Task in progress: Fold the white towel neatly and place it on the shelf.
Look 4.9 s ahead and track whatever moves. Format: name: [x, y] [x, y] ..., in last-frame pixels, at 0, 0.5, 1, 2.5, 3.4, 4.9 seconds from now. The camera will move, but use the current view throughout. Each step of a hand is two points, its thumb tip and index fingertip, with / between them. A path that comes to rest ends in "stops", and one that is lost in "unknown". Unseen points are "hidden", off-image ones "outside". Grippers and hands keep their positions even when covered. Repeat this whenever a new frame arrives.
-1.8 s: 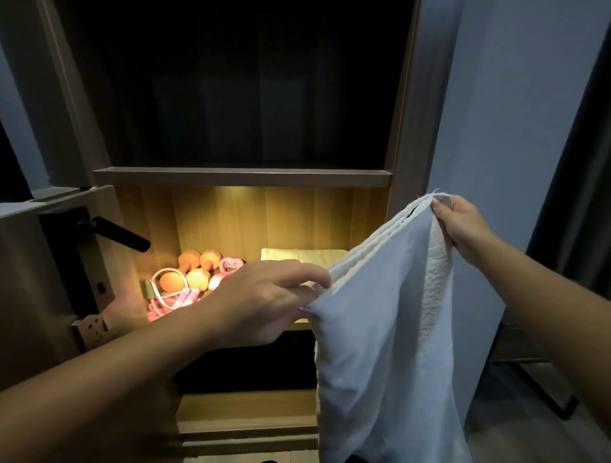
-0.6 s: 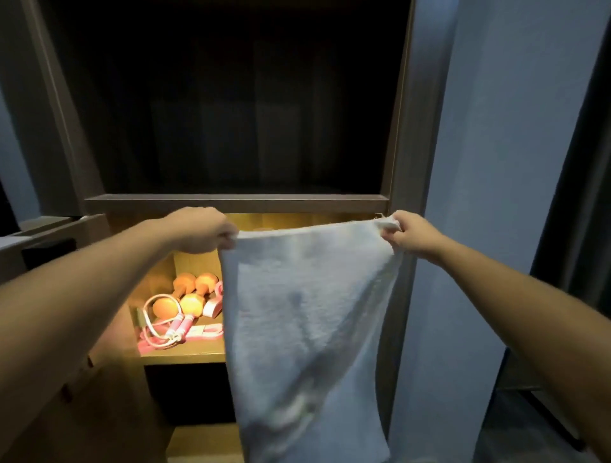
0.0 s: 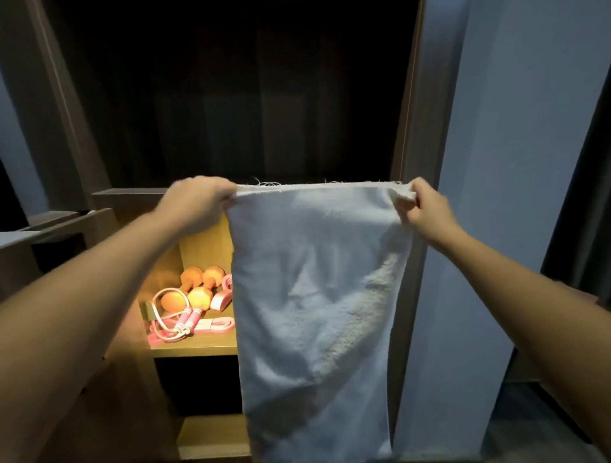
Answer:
white towel: [318, 320] [319, 342] [312, 297] outside outside outside
left hand: [230, 208]/[230, 215] [240, 258]/[234, 252] [234, 183]/[231, 182] outside [224, 414]/[223, 442] outside
right hand: [399, 211]/[403, 211] [384, 226]/[388, 227] [394, 174]/[400, 177] outside/[596, 434] [405, 422]/[400, 440] outside

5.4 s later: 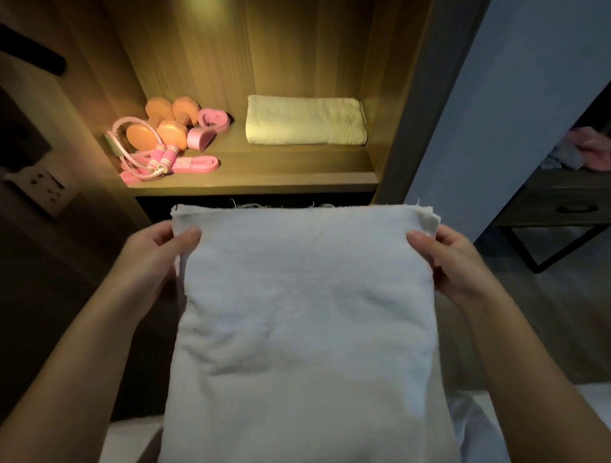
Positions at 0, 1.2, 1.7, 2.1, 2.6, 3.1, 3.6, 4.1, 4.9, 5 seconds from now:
white towel: [305, 334] [309, 303] [315, 320] [312, 343] [308, 311] [294, 137] [318, 388] [311, 388] [313, 361] [314, 364]
left hand: [197, 229]/[207, 224] [170, 208]/[165, 188] [172, 242]/[190, 229] [236, 260]/[235, 244] [218, 235]/[211, 207] [138, 22]/outside [202, 299]/[201, 292] [232, 297]/[217, 307] [223, 289]/[223, 303] [223, 290]/[222, 307]
right hand: [406, 236]/[402, 228] [454, 213]/[458, 193] [476, 265]/[430, 244] [402, 285]/[404, 266] [359, 247]/[377, 197] [434, 51]/[437, 15] [411, 309]/[402, 298] [375, 299]/[375, 315] [381, 282]/[384, 296] [382, 284]/[384, 301]

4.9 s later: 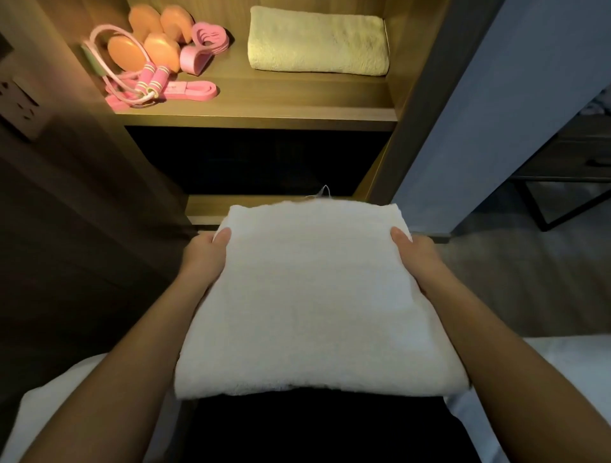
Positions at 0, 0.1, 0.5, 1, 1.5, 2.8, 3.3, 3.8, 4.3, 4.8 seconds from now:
left hand: [225, 225]/[225, 240] [224, 225]/[224, 243] [232, 253]/[228, 263] [212, 285]/[215, 295] [198, 292]/[198, 293] [212, 360]/[225, 324] [202, 331]/[209, 339] [227, 293]/[228, 268] [301, 298]/[294, 264] [301, 297]/[294, 264]
right hand: [395, 224]/[395, 240] [395, 227]/[394, 246] [397, 251]/[395, 262] [416, 289]/[407, 306] [428, 299]/[428, 306] [303, 296]/[313, 256] [303, 298]/[313, 258] [323, 296]/[329, 259] [448, 327]/[438, 311] [437, 331]/[433, 324]

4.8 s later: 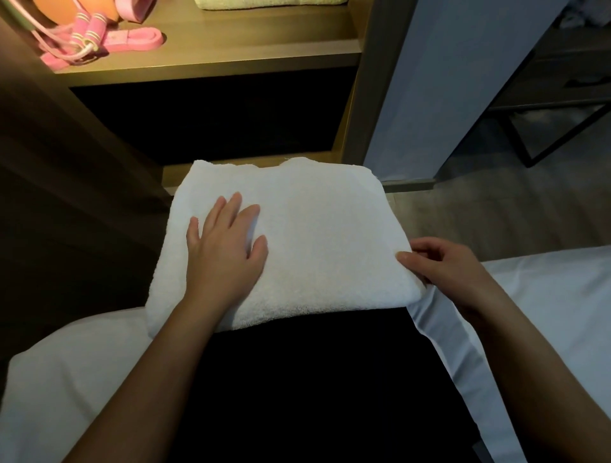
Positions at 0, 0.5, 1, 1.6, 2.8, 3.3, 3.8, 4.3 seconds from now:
white towel: [284, 242] [286, 241] [286, 240] [288, 242] [282, 250] [280, 255] [275, 262] [283, 251]
left hand: [262, 234]/[256, 205] [262, 234]/[256, 205] [262, 234]/[256, 205] [265, 230]/[247, 196] [225, 322]/[243, 275] [191, 321]/[211, 282] [220, 284]/[226, 240] [238, 211]/[199, 187]
right hand: [399, 252]/[397, 248] [397, 257]/[399, 262] [395, 253]/[397, 266] [405, 266]/[370, 262] [362, 307]/[339, 265] [390, 308]/[368, 259] [337, 283]/[341, 230] [346, 195]/[367, 192]

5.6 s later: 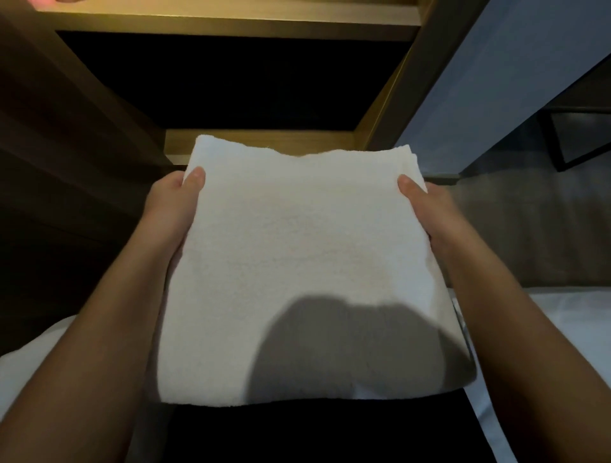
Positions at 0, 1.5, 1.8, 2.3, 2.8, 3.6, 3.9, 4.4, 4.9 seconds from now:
white towel: [308, 277] [311, 276] [311, 274] [309, 275] [307, 279] [309, 296] [310, 313] [302, 325] [307, 423]
left hand: [199, 169]/[208, 187] [217, 155]/[205, 172] [203, 146]/[200, 165] [191, 178]/[194, 203] [177, 226]/[181, 243] [183, 314]/[189, 327] [180, 359]/[167, 326] [223, 411]/[246, 358] outside/[207, 398]
right hand: [403, 174]/[397, 187] [396, 164]/[397, 176] [402, 160]/[405, 175] [422, 189]/[409, 211] [433, 223]/[426, 238] [435, 304]/[425, 316] [439, 334]/[455, 300] [406, 399]/[378, 353] [453, 391]/[415, 359]

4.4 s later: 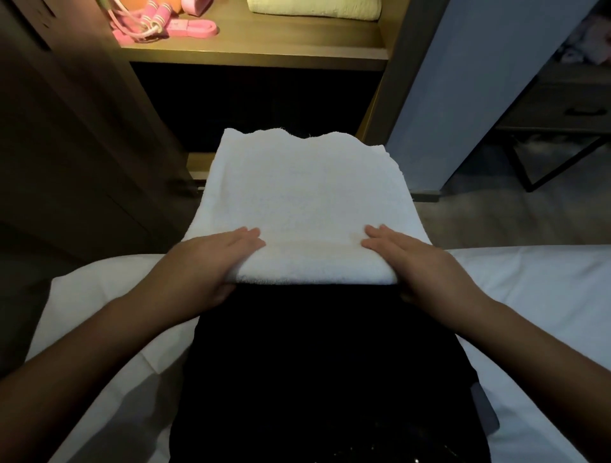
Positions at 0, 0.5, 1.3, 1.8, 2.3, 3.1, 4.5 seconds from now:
white towel: [305, 215] [310, 238] [311, 210] [304, 216] [306, 180] [306, 173] [304, 175]
left hand: [244, 280]/[263, 241] [214, 232]/[241, 228] [312, 183]/[305, 155] [254, 188]/[216, 164] [212, 143]/[211, 160] [219, 132]/[214, 141] [256, 150]/[237, 136]
right hand: [387, 281]/[362, 241] [408, 221]/[384, 220] [357, 146]/[356, 136] [361, 185]/[387, 165] [403, 158]/[406, 177] [394, 128]/[392, 136] [354, 151]/[371, 138]

